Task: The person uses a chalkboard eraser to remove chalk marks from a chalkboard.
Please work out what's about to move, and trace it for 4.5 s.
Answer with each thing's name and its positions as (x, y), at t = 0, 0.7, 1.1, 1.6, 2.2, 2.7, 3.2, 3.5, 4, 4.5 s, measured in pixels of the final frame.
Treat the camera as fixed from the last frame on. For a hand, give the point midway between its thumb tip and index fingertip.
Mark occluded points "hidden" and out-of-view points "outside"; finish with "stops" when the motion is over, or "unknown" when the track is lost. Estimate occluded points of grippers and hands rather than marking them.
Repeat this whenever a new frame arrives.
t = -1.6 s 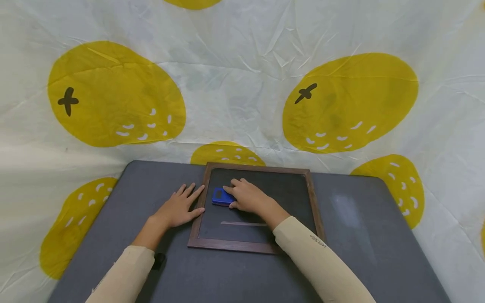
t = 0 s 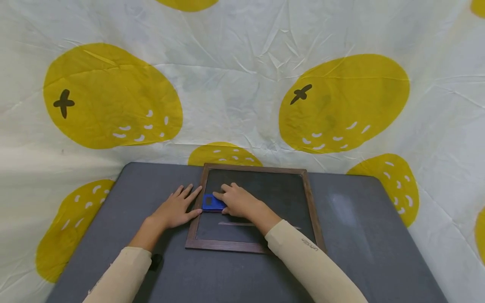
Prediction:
blue chalkboard eraser: (214, 203) (240, 207) (260, 206) (280, 209) (290, 209) (291, 220) (293, 233) (293, 234) (288, 232) (271, 226)
right hand: (221, 204) (246, 208) (267, 208) (288, 211) (297, 210) (299, 222) (301, 235) (301, 236) (294, 234) (277, 228)

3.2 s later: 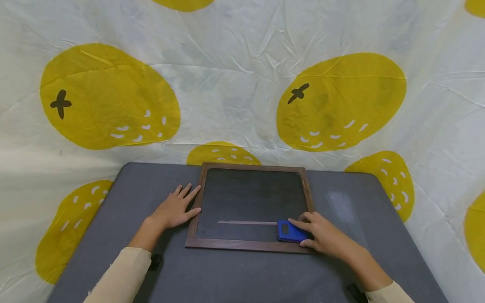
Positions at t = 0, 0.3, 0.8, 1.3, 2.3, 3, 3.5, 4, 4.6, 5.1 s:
blue chalkboard eraser: (292, 231) (291, 231) (287, 229) (269, 224) (214, 211) (210, 215) (209, 225) (237, 224) (290, 226) (288, 225)
right hand: (299, 233) (299, 234) (293, 232) (276, 226) (220, 213) (215, 216) (215, 226) (244, 226) (298, 228) (293, 227)

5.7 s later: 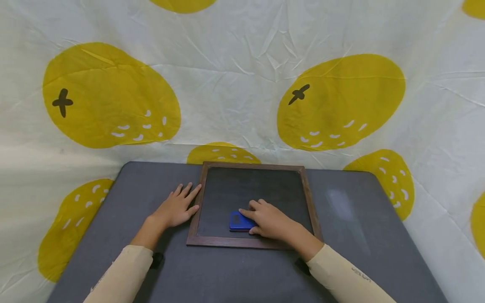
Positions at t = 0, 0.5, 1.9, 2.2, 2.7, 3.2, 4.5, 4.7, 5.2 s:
blue chalkboard eraser: (243, 221) (213, 220) (246, 214) (266, 213) (290, 212) (290, 212) (322, 185) (330, 186) (344, 192)
right hand: (248, 223) (217, 222) (251, 215) (272, 214) (296, 213) (297, 213) (328, 188) (336, 187) (350, 193)

